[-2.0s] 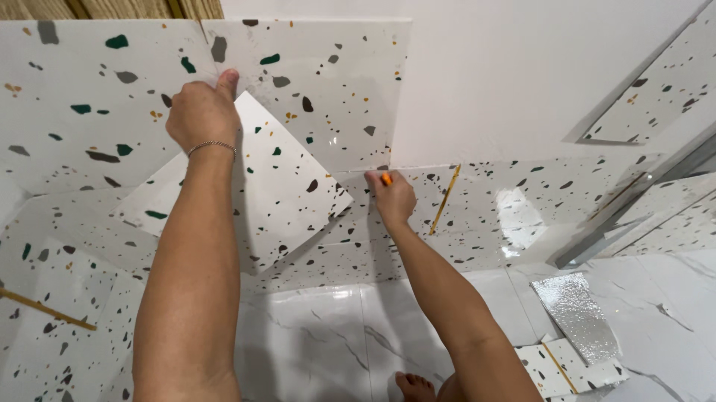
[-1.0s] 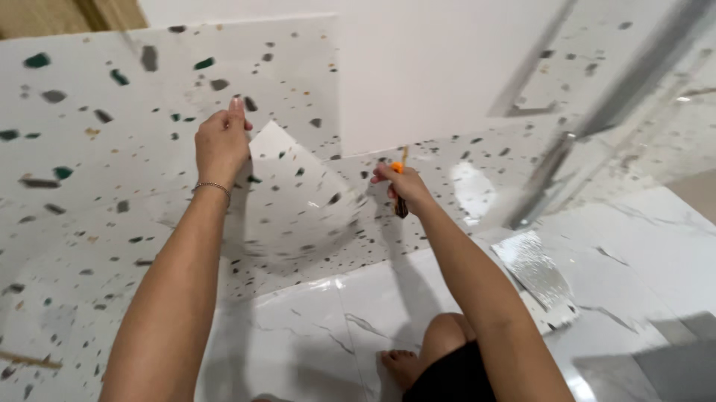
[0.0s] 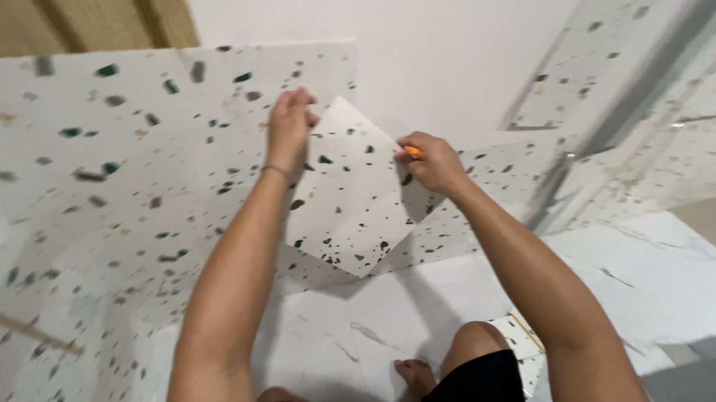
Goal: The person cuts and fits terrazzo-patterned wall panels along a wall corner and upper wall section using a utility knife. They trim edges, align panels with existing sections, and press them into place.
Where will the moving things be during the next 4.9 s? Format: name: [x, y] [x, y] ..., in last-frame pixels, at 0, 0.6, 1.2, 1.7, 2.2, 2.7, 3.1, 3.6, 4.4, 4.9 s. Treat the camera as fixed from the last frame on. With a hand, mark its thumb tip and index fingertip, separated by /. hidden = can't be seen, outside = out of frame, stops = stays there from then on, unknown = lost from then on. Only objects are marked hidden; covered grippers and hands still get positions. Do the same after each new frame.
square terrazzo wall panel: [356, 190] [364, 185] [425, 96] [423, 97] [420, 99] [451, 98] [416, 104] [453, 106] [427, 93] [430, 98]
orange and black utility knife: [414, 154] [410, 155] [490, 125] [491, 112] [488, 114] [448, 172] [402, 179] [476, 169] [460, 37] [467, 38]
left hand: [302, 89]/[311, 102] [281, 95]/[259, 72] [337, 91]/[330, 93] [351, 88]/[334, 83] [353, 89]/[334, 84] [346, 75]/[331, 76] [357, 79]/[334, 75] [342, 68]/[331, 72] [352, 86]/[330, 73] [353, 87]/[330, 72]
right hand: [399, 158]/[399, 144] [400, 162]/[406, 158] [480, 107]/[486, 107] [479, 96]/[482, 99] [478, 99]/[479, 100] [460, 155]/[458, 158] [416, 162]/[413, 165] [490, 150]/[484, 154] [437, 42]/[434, 34] [449, 46]/[443, 39]

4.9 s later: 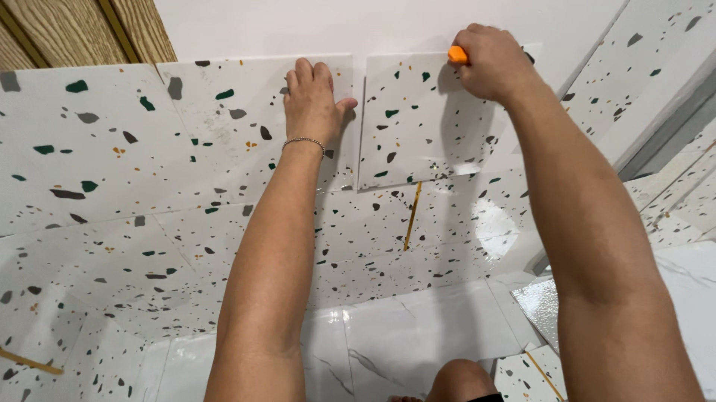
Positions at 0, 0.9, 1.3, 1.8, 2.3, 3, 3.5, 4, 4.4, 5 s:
left hand: [353, 105]/[328, 87] [353, 108]/[324, 82] [355, 108]/[324, 81] [354, 107]/[323, 80] [349, 91]/[324, 84] [353, 113]/[319, 80] [352, 112]/[319, 79] [352, 108]/[317, 79] stops
right hand: [466, 64]/[459, 56] [463, 62]/[456, 54] [459, 60]/[453, 53] [460, 62]/[453, 55] [458, 66]/[455, 59] [462, 65]/[454, 56] [457, 66]/[449, 57] [454, 63]/[450, 57] [450, 62]/[444, 56] [451, 63]/[442, 54]

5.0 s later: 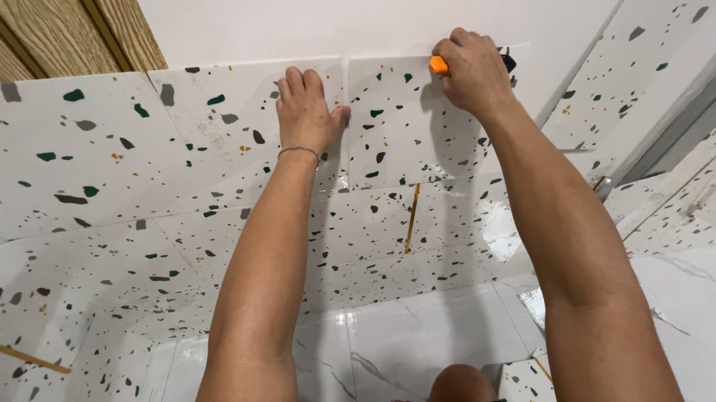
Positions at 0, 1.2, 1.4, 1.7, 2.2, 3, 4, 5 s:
left hand: [346, 112]/[317, 89] [335, 113]/[323, 98] [332, 141]/[333, 136] [340, 187]/[338, 183] [337, 196]/[334, 195] [349, 195]/[345, 201] stops
right hand: [448, 66]/[438, 57] [448, 70]/[447, 64] [450, 73]/[453, 68] [439, 76]/[435, 68] [435, 75]/[434, 70] [440, 72]/[436, 66] [444, 76]/[439, 67] [445, 68]/[440, 63]

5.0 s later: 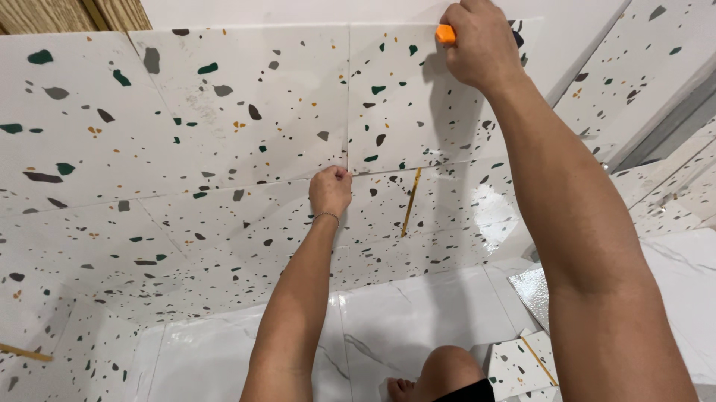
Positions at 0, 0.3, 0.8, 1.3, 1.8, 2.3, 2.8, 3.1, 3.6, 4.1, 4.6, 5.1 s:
square terrazzo wall panel: [431, 98] [430, 98] [431, 97] [431, 97] [426, 96] [416, 100] [424, 94] [419, 89] [419, 87] [424, 115] [434, 269] [420, 88]
orange and black utility knife: [478, 36] [476, 34] [476, 38] [475, 39] [473, 48] [472, 57] [480, 68] [482, 71] [495, 157] [472, 206] [551, 289] [504, 150]
left hand: [348, 174]/[346, 179] [348, 173]/[346, 177] [349, 172]/[347, 176] [350, 172]/[346, 177] [349, 170]/[344, 178] [409, 168]/[412, 160] [422, 154]/[417, 150] [424, 159]/[416, 151] [431, 163]/[418, 154] [351, 146]/[330, 137] [361, 161]/[364, 158] [335, 149]/[326, 136]
right hand: [455, 39]/[450, 33] [452, 36]/[449, 31] [448, 36]/[449, 31] [451, 36]/[449, 30] [425, 67]/[444, 32] [422, 68]/[443, 24] [449, 49]/[455, 10] [437, 57]/[482, 3] [480, 151]/[491, 140] [456, 196]/[463, 202] [515, 276]/[517, 272] [485, 148]/[491, 150]

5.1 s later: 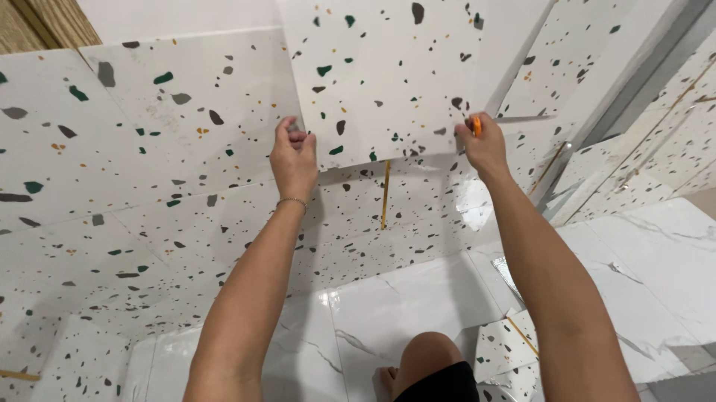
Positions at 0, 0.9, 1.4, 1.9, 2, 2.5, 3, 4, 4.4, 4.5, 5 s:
square terrazzo wall panel: [387, 73] [385, 92] [382, 92] [382, 89] [382, 87] [383, 89] [382, 87] [386, 94] [395, 91] [392, 92] [384, 84]
orange and black utility knife: [475, 126] [458, 130] [453, 129] [454, 127] [456, 125] [457, 128] [451, 130] [458, 142] [470, 144] [466, 142] [458, 129]
right hand: [456, 127]/[464, 128] [442, 133]/[455, 126] [439, 131]/[452, 125] [440, 120]/[450, 130] [441, 120]/[450, 130] [441, 130]/[449, 129] [432, 125]/[453, 122] [450, 133]/[448, 137] [457, 136]/[457, 138] [449, 134]/[454, 133] [438, 127]/[453, 125]

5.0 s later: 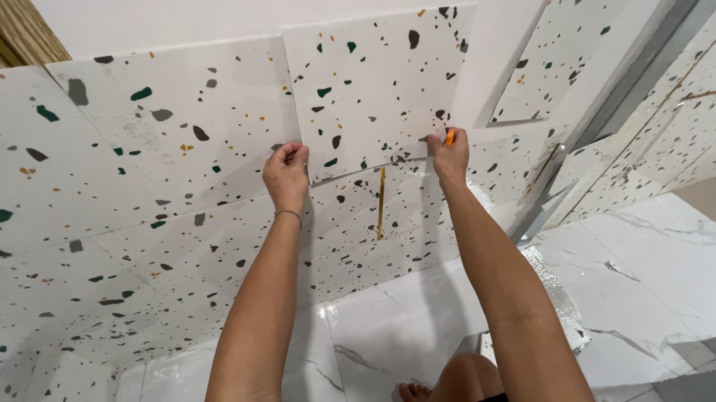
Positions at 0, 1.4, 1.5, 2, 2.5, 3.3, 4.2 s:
orange and black utility knife: [450, 137] [438, 144] [438, 145] [438, 145] [437, 145] [445, 155] [391, 171]
left hand: [305, 147]/[301, 149] [304, 146]/[300, 147] [304, 146]/[301, 147] [302, 147]/[299, 150] [303, 146]/[296, 149] [309, 149]/[298, 148] [334, 156]/[302, 143]
right hand: [430, 136]/[445, 133] [418, 142]/[445, 131] [419, 142]/[445, 132] [418, 143]/[445, 132] [417, 144]/[445, 132] [423, 146]/[472, 143] [378, 167]/[387, 154]

